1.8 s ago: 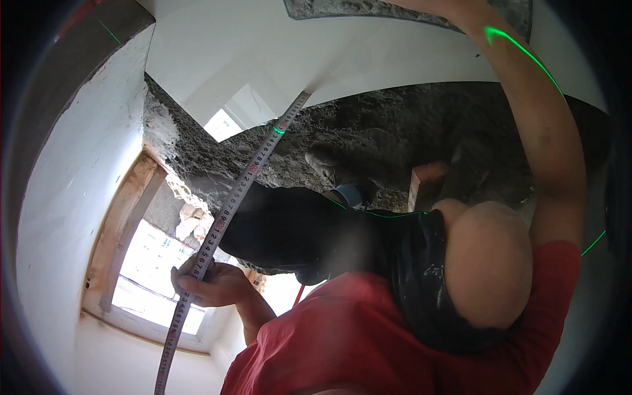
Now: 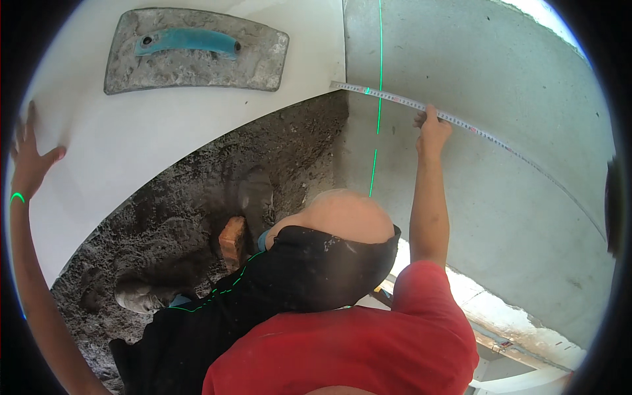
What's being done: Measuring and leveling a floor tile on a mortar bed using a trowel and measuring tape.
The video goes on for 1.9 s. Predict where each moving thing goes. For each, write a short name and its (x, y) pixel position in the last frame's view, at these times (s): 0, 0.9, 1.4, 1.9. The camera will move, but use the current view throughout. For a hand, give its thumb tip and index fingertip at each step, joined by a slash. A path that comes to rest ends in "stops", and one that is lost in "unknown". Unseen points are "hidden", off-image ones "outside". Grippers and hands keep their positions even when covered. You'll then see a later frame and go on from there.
measuring tape: (449, 118) (415, 62) outside outside
gray float trowel with teal handle: (196, 49) (196, 49) (196, 49) (32, 205)
right hand: (431, 108)/(429, 109) (397, 63)/(400, 69) (260, 51)/(265, 22) (58, 182)/(52, 152)

